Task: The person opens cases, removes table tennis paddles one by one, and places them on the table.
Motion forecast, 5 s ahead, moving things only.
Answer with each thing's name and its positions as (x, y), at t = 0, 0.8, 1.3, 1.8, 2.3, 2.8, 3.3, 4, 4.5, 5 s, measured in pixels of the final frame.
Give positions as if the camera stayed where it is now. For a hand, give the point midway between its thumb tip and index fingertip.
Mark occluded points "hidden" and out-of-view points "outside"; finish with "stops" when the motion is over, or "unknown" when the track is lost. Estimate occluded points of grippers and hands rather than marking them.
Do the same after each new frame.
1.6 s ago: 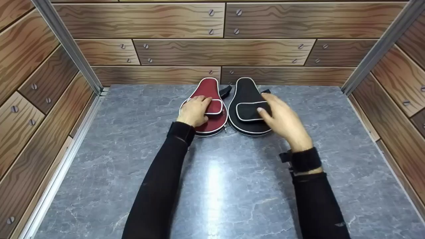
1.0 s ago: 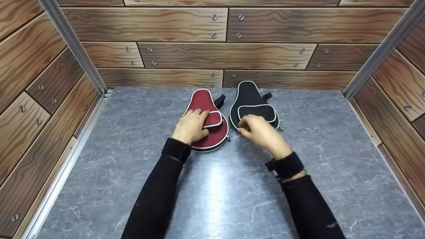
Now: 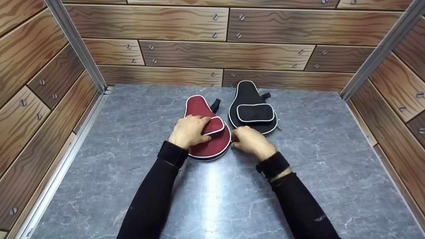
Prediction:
red paddle case with white piping: (206, 129) (206, 131) (202, 128) (200, 126) (199, 126) (199, 126) (198, 127) (196, 131) stops
left hand: (216, 131) (214, 131) (211, 127) (207, 126) (207, 126) (207, 126) (208, 127) (208, 135) (208, 139) (204, 142)
right hand: (240, 147) (241, 145) (239, 139) (238, 141) (234, 146) (229, 153) (233, 148) (236, 142) stops

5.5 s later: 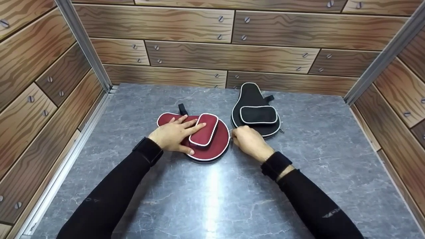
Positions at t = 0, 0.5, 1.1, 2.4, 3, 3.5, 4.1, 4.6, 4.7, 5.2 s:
red paddle case with white piping: (199, 135) (198, 131) (198, 124) (198, 123) (197, 126) (197, 131) (200, 142) stops
left hand: (206, 142) (206, 137) (209, 129) (209, 129) (204, 134) (205, 141) (206, 156) (213, 153) (214, 153) unknown
right hand: (242, 144) (241, 144) (235, 147) (231, 147) (236, 141) (237, 140) stops

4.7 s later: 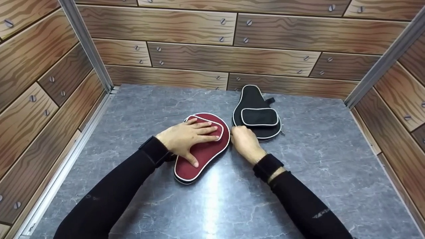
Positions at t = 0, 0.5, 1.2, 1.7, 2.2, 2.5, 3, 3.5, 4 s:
red paddle case with white piping: (201, 143) (201, 142) (199, 135) (200, 131) (201, 128) stops
right hand: (239, 139) (239, 140) (232, 142) (227, 143) (224, 143) (223, 146) (221, 153) (218, 158) (227, 153)

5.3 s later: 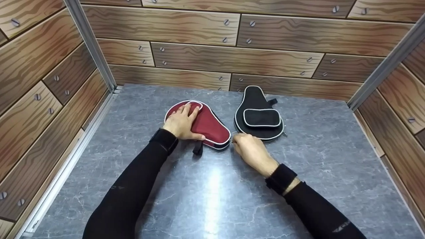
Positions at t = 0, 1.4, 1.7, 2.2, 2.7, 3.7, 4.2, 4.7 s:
red paddle case with white piping: (196, 123) (196, 123) (197, 123) (197, 123) (206, 134) (210, 141) (211, 140) (212, 138)
left hand: (209, 126) (209, 126) (209, 126) (209, 128) (215, 137) (223, 158) (226, 160) (225, 156)
right hand: (240, 148) (225, 155) (225, 156) (235, 148) (241, 147) (243, 148) stops

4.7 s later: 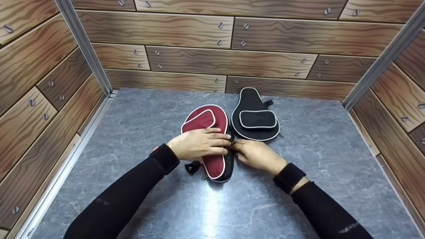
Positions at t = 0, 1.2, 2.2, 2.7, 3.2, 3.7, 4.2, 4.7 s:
red paddle case with white piping: (209, 141) (197, 150) (187, 155) stops
left hand: (222, 158) (195, 165) (191, 178) (191, 176) (209, 167) (216, 166) (222, 167) (219, 157)
right hand: (239, 153) (237, 157) (235, 157) (233, 157) (233, 160) stops

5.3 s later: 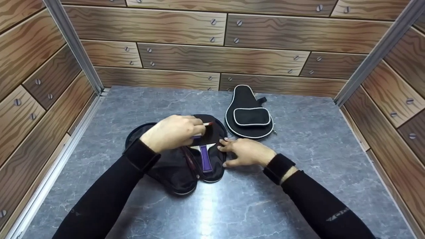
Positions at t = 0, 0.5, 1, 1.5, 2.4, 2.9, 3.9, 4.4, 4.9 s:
black table tennis paddle with purple handle: (195, 123) (189, 119) (183, 113) (177, 98) (142, 94) (133, 97) (123, 100) stops
left hand: (203, 139) (194, 127) (183, 117) (176, 106) (146, 102) (137, 106) (125, 116) unknown

